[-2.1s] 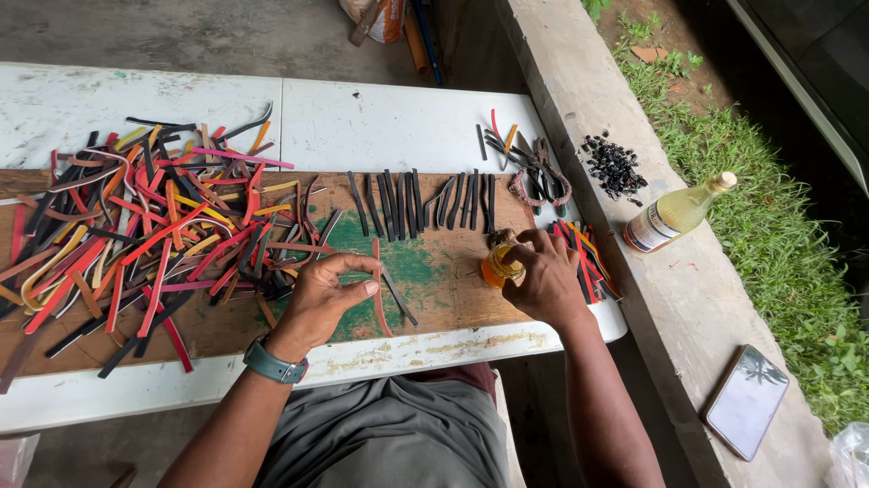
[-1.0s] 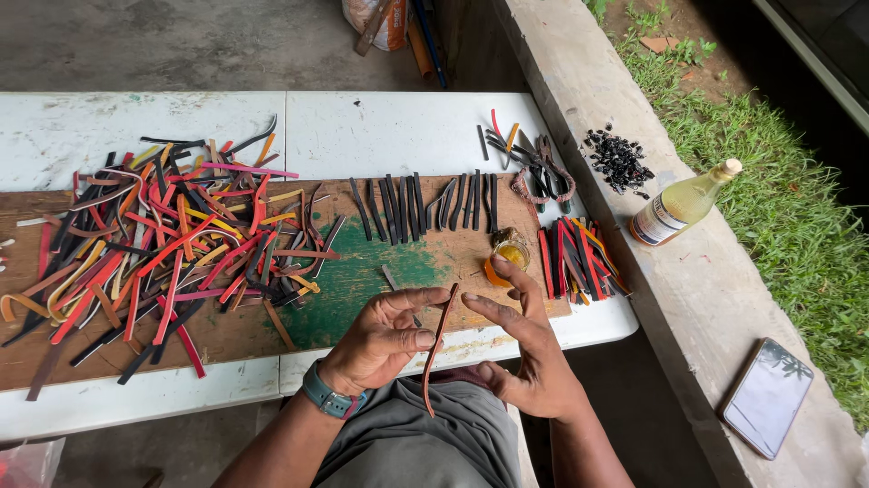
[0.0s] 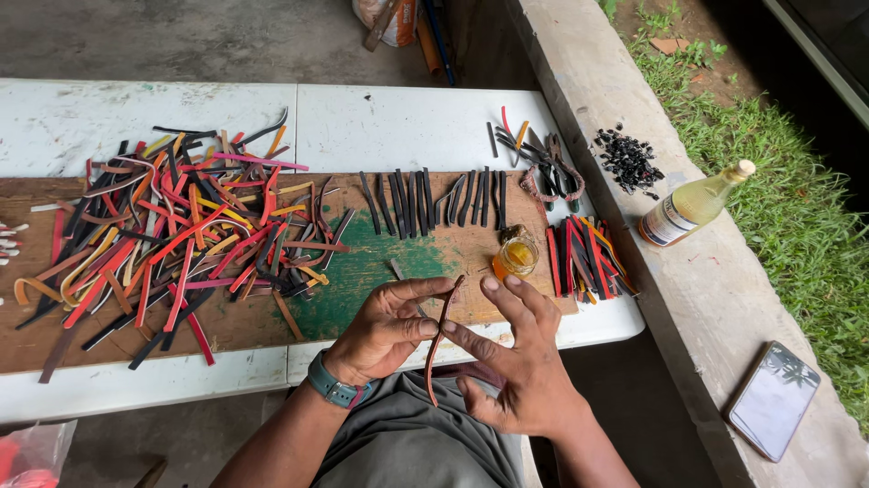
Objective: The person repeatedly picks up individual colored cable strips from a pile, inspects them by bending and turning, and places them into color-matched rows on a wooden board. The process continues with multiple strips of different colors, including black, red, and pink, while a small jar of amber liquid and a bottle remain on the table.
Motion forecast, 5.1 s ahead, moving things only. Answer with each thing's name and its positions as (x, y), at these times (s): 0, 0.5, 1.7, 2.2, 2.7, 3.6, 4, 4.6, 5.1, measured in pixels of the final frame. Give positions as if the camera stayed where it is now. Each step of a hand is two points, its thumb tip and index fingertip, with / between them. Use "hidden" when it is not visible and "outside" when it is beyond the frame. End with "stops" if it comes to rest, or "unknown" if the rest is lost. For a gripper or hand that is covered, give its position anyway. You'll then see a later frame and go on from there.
reddish-brown strip: (434, 339) (428, 313) (425, 314) (441, 331) (427, 329) (425, 287) (425, 281) (435, 294) (423, 296)
left hand: (432, 329)/(447, 284) (416, 331)/(426, 285) (414, 336)/(426, 286) (425, 346)/(446, 287) (418, 338)/(436, 281) (419, 327)/(427, 280) (421, 316)/(426, 260) (426, 337)/(435, 262) (420, 335)/(429, 259)
right hand: (463, 382)/(448, 330) (516, 277)/(520, 259) (510, 297)/(521, 264) (464, 350)/(469, 279) (448, 390)/(438, 333) (492, 331)/(487, 273) (461, 394)/(435, 313) (447, 371)/(443, 318) (452, 424)/(437, 370)

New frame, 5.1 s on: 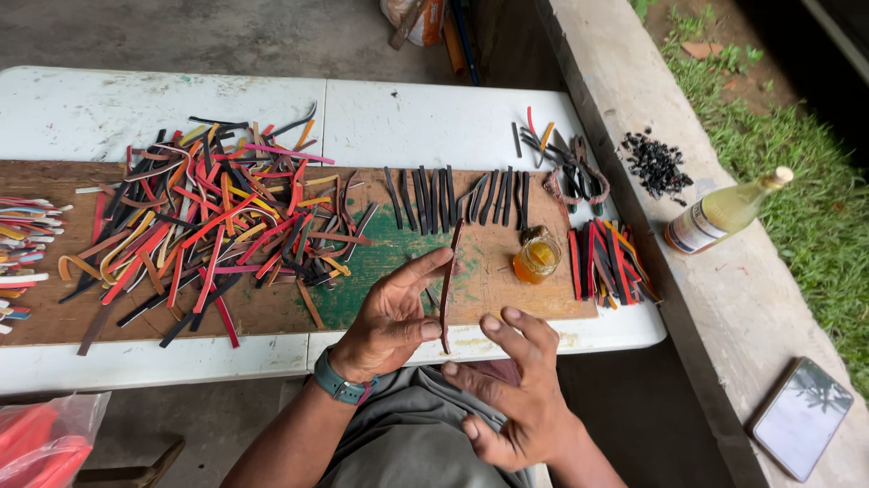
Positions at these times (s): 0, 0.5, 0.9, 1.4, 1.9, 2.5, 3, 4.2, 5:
reddish-brown strip: (447, 286) (443, 310) (457, 301) (503, 273) (502, 276) (507, 268) stops
dark gray strip: (430, 296) (430, 296) (430, 296) (430, 296) (430, 296) (430, 296) (430, 296) (413, 284) (441, 300)
small glass jar of amber liquid: (536, 259) (536, 259) (536, 259) (559, 272) stops
left hand: (438, 328)/(450, 252) (433, 346)/(454, 270) (454, 338)/(462, 275) (490, 305)/(495, 267) (496, 294)/(500, 249) (429, 241)/(432, 231) (336, 264)/(321, 233) (415, 285)/(412, 260) (432, 310)/(440, 286)
right hand: (465, 419)/(453, 363) (461, 343)/(458, 293) (531, 281)/(605, 218) (540, 282)/(610, 235) (538, 293)/(594, 242) (555, 313)/(614, 275) (492, 324)/(529, 275) (582, 308)/(600, 273) (568, 309)/(577, 274)

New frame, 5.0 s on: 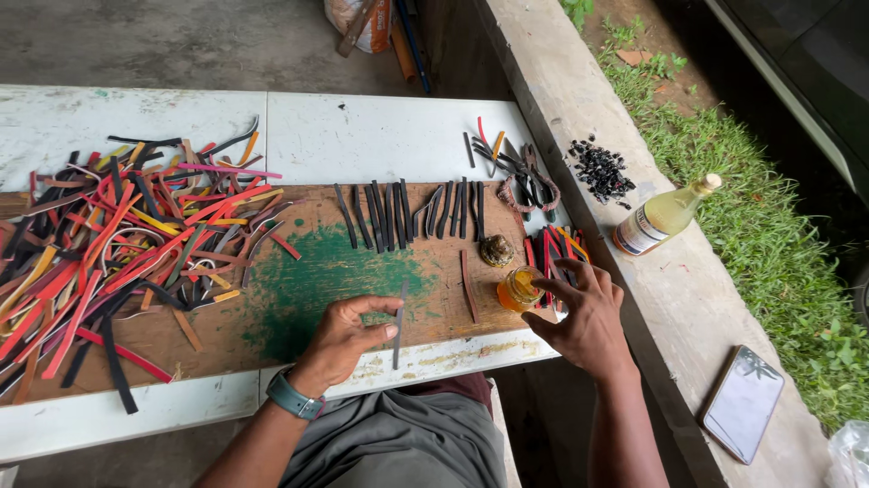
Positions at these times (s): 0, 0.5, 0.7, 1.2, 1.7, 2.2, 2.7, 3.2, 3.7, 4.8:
dark gray strip: (399, 325) (426, 348) (426, 355) (422, 358) (422, 357) (415, 337) (425, 333) stops
left hand: (393, 332)/(401, 306) (413, 347)/(431, 301) (414, 356)/(433, 307) (412, 356)/(429, 310) (411, 356)/(429, 312) (403, 349)/(414, 308) (412, 349)/(422, 306) (416, 350)/(429, 296) (417, 355)/(434, 297) (413, 361)/(435, 286)
right hand: (529, 320)/(535, 284) (473, 383)/(476, 307) (454, 373)/(460, 299) (443, 389)/(440, 327) (440, 392)/(438, 339) (516, 310)/(520, 279) (510, 314)/(514, 283) (515, 372)/(514, 306) (447, 397)/(444, 330) (438, 429)/(430, 369)

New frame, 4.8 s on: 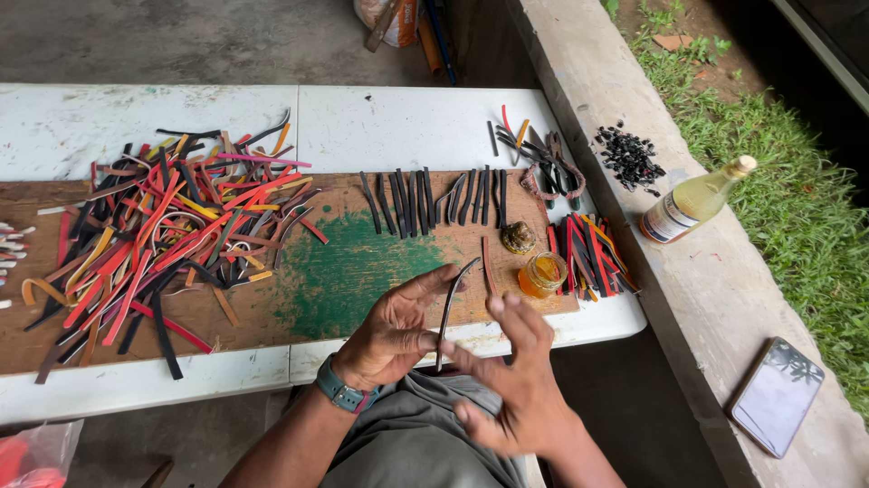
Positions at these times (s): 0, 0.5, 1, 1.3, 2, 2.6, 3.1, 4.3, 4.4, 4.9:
dark gray strip: (445, 314) (459, 315) (480, 285) (484, 274) stops
dark gray strip with white edge: hidden hidden hidden hidden hidden hidden (365, 255) (432, 350) stops
left hand: (433, 341)/(456, 270) (448, 345)/(464, 285) (476, 299)/(470, 258) (486, 287)/(473, 249) (431, 316)/(421, 299) (291, 225)/(288, 226) (363, 241)/(361, 235) (424, 351)/(441, 306) stops
right hand: (456, 407)/(449, 349) (473, 268)/(475, 227) (479, 252)/(470, 217) (478, 238)/(470, 211) (466, 242)/(472, 195) (540, 306)/(548, 265) (533, 307)/(540, 275) (463, 359)/(467, 287) (457, 368)/(457, 298) (465, 350)/(469, 293)

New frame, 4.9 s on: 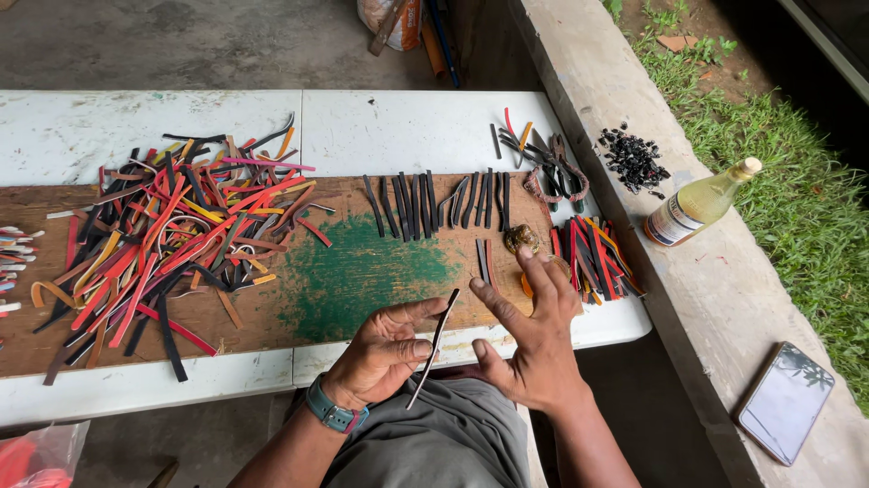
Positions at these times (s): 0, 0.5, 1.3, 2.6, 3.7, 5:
dark gray strip with white edge: (434, 348) (433, 349) (429, 334) (434, 306) (430, 308) (479, 276)
left hand: (428, 348)/(444, 305) (427, 348)/(443, 304) (417, 350)/(425, 303) (429, 336)/(431, 279) (423, 353)/(427, 271) (471, 297)/(452, 252)
right hand: (468, 347)/(471, 290) (457, 375)/(453, 319) (546, 307)/(553, 280) (454, 389)/(439, 307) (448, 387)/(439, 328) (482, 243)/(472, 213)

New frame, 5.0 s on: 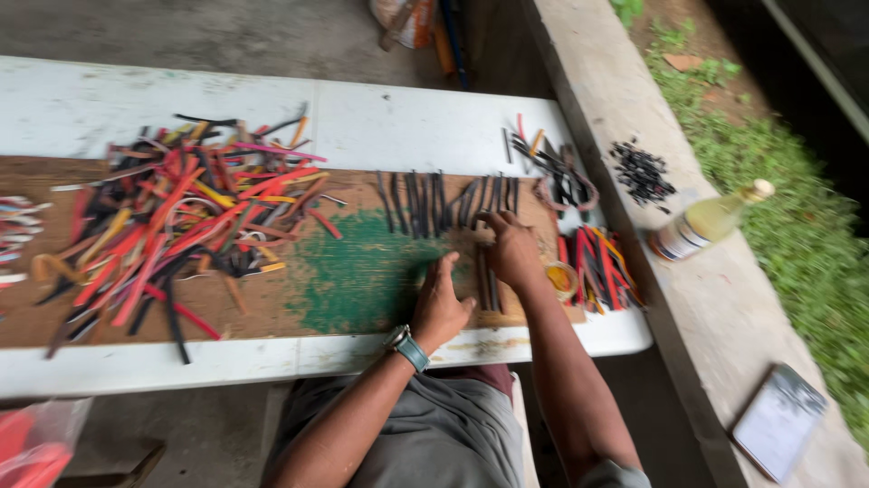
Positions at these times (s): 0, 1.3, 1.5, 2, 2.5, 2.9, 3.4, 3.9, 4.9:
red strip: hidden hidden (321, 286) (314, 243) (333, 275) (404, 293) (423, 319) (428, 333) (433, 345)
red strip with white edge: hidden hidden (307, 292) (339, 287) stops
left hand: (474, 300)/(458, 254) (280, 233)/(285, 226) (334, 254)/(327, 226) (338, 267)/(335, 267) (336, 275)/(331, 258) (401, 296)/(402, 285) (416, 310)/(426, 273) (427, 326)/(437, 275) (428, 336)/(440, 296)
right hand: (488, 246)/(479, 216) (479, 320)/(487, 289) (490, 339)/(498, 307) (560, 308)/(569, 276) (551, 315)/(559, 281) (553, 320)/(561, 280) (542, 341)/(554, 293) (468, 356)/(469, 281) (541, 332)/(550, 298)

